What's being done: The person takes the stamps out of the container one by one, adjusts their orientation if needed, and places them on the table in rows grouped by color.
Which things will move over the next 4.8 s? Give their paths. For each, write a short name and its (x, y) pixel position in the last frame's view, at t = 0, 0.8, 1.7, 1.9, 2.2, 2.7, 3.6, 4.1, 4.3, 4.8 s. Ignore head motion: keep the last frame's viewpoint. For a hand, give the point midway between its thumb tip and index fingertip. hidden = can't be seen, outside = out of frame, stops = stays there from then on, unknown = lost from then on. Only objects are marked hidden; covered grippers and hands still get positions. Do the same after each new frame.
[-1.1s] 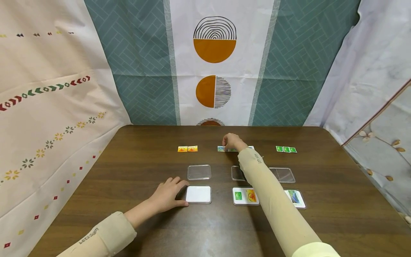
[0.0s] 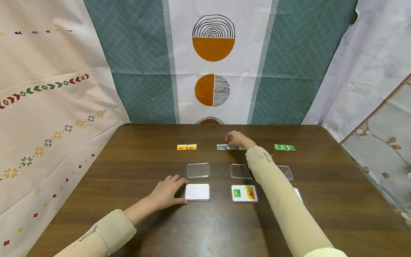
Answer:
left hand: (186, 193) (186, 191) (199, 188) (200, 188) (206, 185) (225, 186) (235, 196) stops
right hand: (225, 145) (229, 148) (237, 159) (240, 164) (242, 170) (242, 178) (240, 191) (239, 194) stops

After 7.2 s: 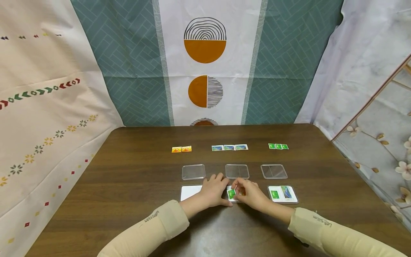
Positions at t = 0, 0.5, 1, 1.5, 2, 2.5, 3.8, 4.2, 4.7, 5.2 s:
green stamp: (232, 193) (233, 192) (237, 183) (243, 171) (248, 163) (258, 150) (265, 142) (264, 144) stops
right hand: (232, 194) (233, 192) (238, 184) (244, 171) (249, 163) (259, 151) (265, 142) (265, 143) stops

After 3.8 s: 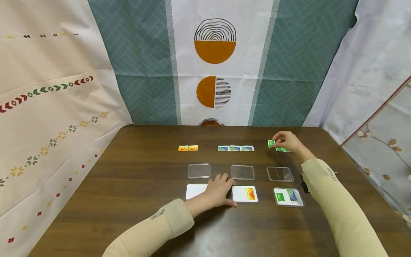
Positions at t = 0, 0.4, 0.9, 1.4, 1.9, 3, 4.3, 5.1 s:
right hand: (272, 144) (272, 145) (273, 148) (273, 148) (272, 148) (274, 148) (271, 154) (258, 166)

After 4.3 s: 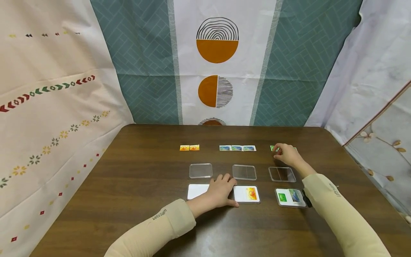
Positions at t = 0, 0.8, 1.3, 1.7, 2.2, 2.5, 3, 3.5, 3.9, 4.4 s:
right hand: (273, 154) (260, 166) (255, 177) (255, 185) (253, 192) (252, 192) (252, 192) stops

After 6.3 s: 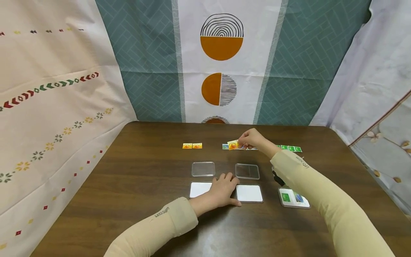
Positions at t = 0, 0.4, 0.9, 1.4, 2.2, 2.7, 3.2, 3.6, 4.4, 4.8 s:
orange stamp: (234, 145) (227, 140) (221, 141) (211, 143) hidden hidden (205, 145) stops
left hand: (239, 195) (239, 195) (238, 194) (213, 190) (171, 189) (169, 190) (172, 193) (173, 194) (200, 192) (228, 192)
right hand: (237, 143) (230, 139) (222, 139) (213, 143) unknown

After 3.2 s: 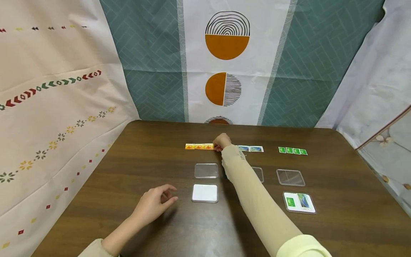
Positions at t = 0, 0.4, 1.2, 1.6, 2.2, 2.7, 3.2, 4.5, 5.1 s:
left hand: (174, 195) (176, 196) (204, 195) (232, 195) (261, 195) (271, 199) (283, 201) (289, 204) (288, 203)
right hand: (212, 145) (213, 146) (224, 142) (231, 142) (249, 148) (275, 151) (286, 163) (294, 202) (293, 202)

